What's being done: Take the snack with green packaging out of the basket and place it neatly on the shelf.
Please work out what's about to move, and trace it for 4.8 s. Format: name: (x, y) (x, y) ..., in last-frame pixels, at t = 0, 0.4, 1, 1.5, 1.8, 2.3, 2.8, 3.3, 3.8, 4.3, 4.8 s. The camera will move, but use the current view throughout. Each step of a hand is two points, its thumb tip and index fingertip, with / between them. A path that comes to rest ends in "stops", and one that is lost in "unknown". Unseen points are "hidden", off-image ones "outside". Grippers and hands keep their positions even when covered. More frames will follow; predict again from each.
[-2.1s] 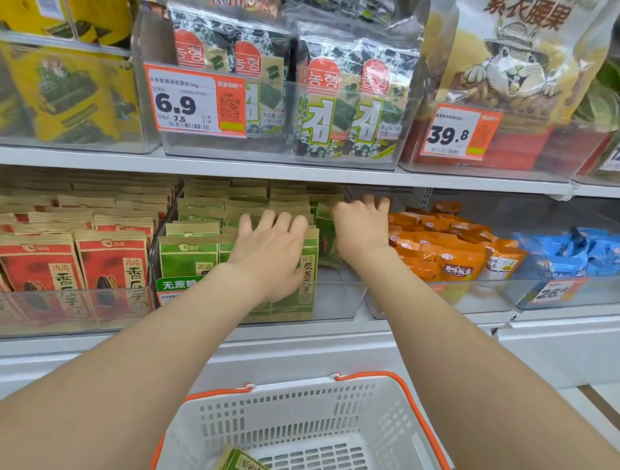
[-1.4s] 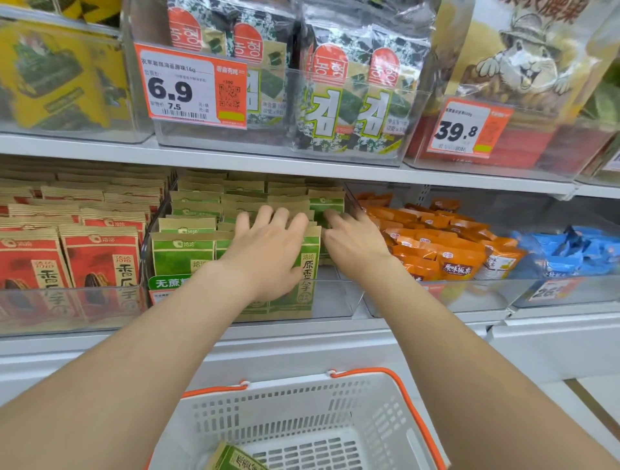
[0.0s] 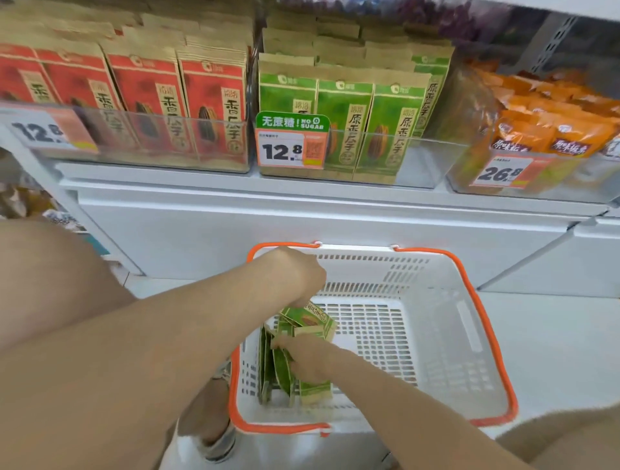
green sunflower seed packet: (282, 366) (280, 347) (341, 245) (447, 90) (477, 64) (500, 60) (503, 72) (502, 63) (473, 88) (422, 111) (424, 112)
right hand: (297, 365)/(277, 344) (294, 359)/(289, 354) (344, 230)/(340, 221) (442, 88)/(421, 104) (469, 75)/(456, 81) (469, 85)/(475, 62) (482, 87)/(460, 83) (490, 81)/(498, 61) (462, 96)/(472, 64) (440, 103)/(451, 55) (444, 112)/(425, 112)

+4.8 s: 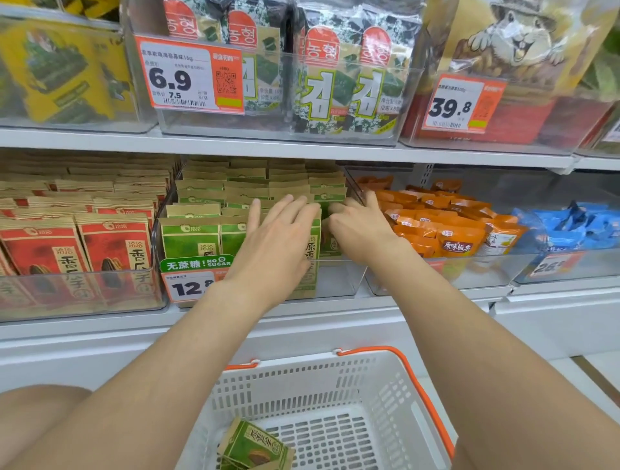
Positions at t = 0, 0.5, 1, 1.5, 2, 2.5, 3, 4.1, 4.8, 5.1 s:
green sunflower seed packet: (328, 233) (327, 215) stops
green sunflower seed packet: outside outside outside outside (250, 403) (288, 305) (369, 201) (332, 233) (330, 261) (330, 261)
left hand: (309, 258)/(316, 199) (284, 329)/(282, 310) (242, 421)/(242, 412) (234, 418)/(231, 423) (269, 324)/(235, 360) (262, 224)/(271, 270) (296, 205)/(307, 212) (302, 252)/(311, 202) (237, 390)/(231, 377) (208, 416)/(219, 401)
right hand: (346, 230)/(332, 230) (316, 289)/(318, 296) (274, 468)/(269, 453) outside/(261, 459) (307, 334)/(297, 328) (354, 232)/(320, 277) (374, 166)/(380, 165) (348, 244)/(355, 195) (272, 387)/(279, 390) (255, 460)/(252, 446)

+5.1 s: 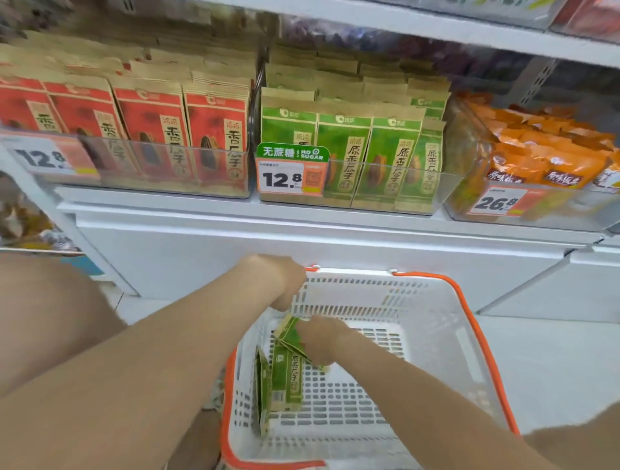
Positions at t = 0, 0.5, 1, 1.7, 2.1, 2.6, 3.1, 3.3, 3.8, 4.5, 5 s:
green sunflower seed packet: (297, 339) (297, 338) (293, 319) (364, 195) (388, 145) (499, 82) (423, 149) (421, 147) (423, 145) (431, 159) (429, 169)
left hand: (282, 297)/(289, 289) (270, 295)/(279, 290) (277, 281)/(264, 282) (357, 152)/(362, 166) (361, 68)/(371, 111) (413, 119)/(417, 100) (398, 143)/(399, 108) (402, 139)/(400, 108) (403, 139)/(401, 108) (376, 142)/(402, 106) (304, 280)/(304, 271)
right hand: (310, 344)/(306, 333) (299, 364)/(307, 344) (285, 343)/(302, 329) (407, 175)/(394, 181) (424, 105)/(399, 136) (536, 46)/(558, 33) (429, 160)/(432, 124) (416, 157)/(416, 106) (426, 151)/(427, 98) (456, 128)/(456, 100) (325, 296)/(329, 300)

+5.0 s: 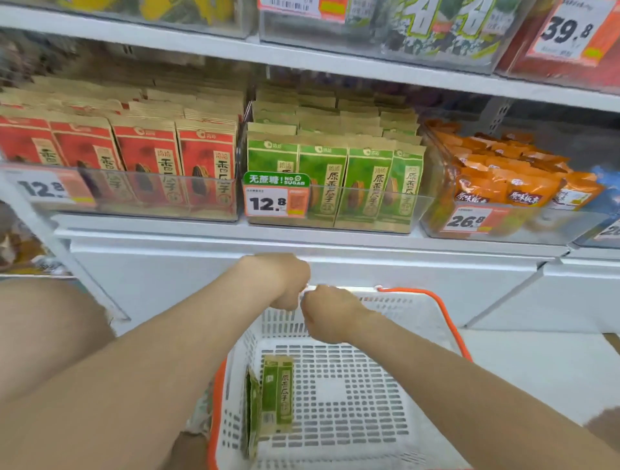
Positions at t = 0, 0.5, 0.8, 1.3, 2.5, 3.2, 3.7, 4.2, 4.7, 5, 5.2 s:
green sunflower seed packet: (252, 412) (248, 413) (260, 402) (264, 402) (448, 122) (402, 170) (403, 175) stops
green sunflower seed packet: (277, 394) (277, 394) (277, 394) (277, 394) (277, 394) (277, 394) (277, 394) (277, 394) (280, 387) (282, 384) (291, 356)
left hand: (291, 298)/(291, 289) (261, 315)/(273, 313) (261, 314)/(270, 312) (260, 315)/(267, 313) (360, 155)/(375, 142) (364, 184)/(371, 130) (356, 177)/(373, 153) (295, 298)/(295, 296) (273, 311)/(271, 317) (269, 313)/(274, 314) (256, 314)/(270, 314)
right hand: (312, 313)/(315, 317) (270, 412)/(253, 397) (276, 388)/(275, 390) (264, 410)/(270, 420) (445, 114)/(476, 76) (406, 185)/(417, 152) (415, 165)/(427, 146) (334, 300)/(335, 300) (285, 390)/(262, 374) (273, 394)/(274, 384) (281, 355)/(282, 350)

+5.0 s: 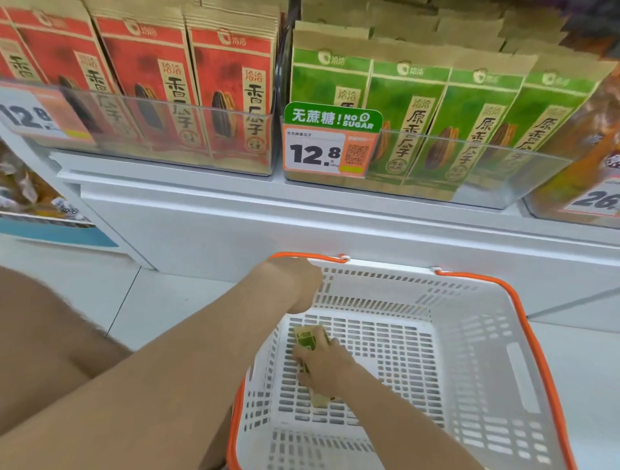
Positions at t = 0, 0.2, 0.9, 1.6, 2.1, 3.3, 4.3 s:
green sunflower seed packet: (312, 362) (326, 340) (475, 269) outside outside (588, 115) outside
left hand: (304, 289)/(308, 289) (289, 290)/(304, 289) (441, 227)/(428, 182) outside outside (494, 84)/(518, 27) (443, 16)/(394, 26)
right hand: (300, 368)/(302, 357) (313, 332)/(314, 327) (402, 266)/(417, 233) outside outside (567, 102)/(571, 36) (480, 58)/(479, 40)

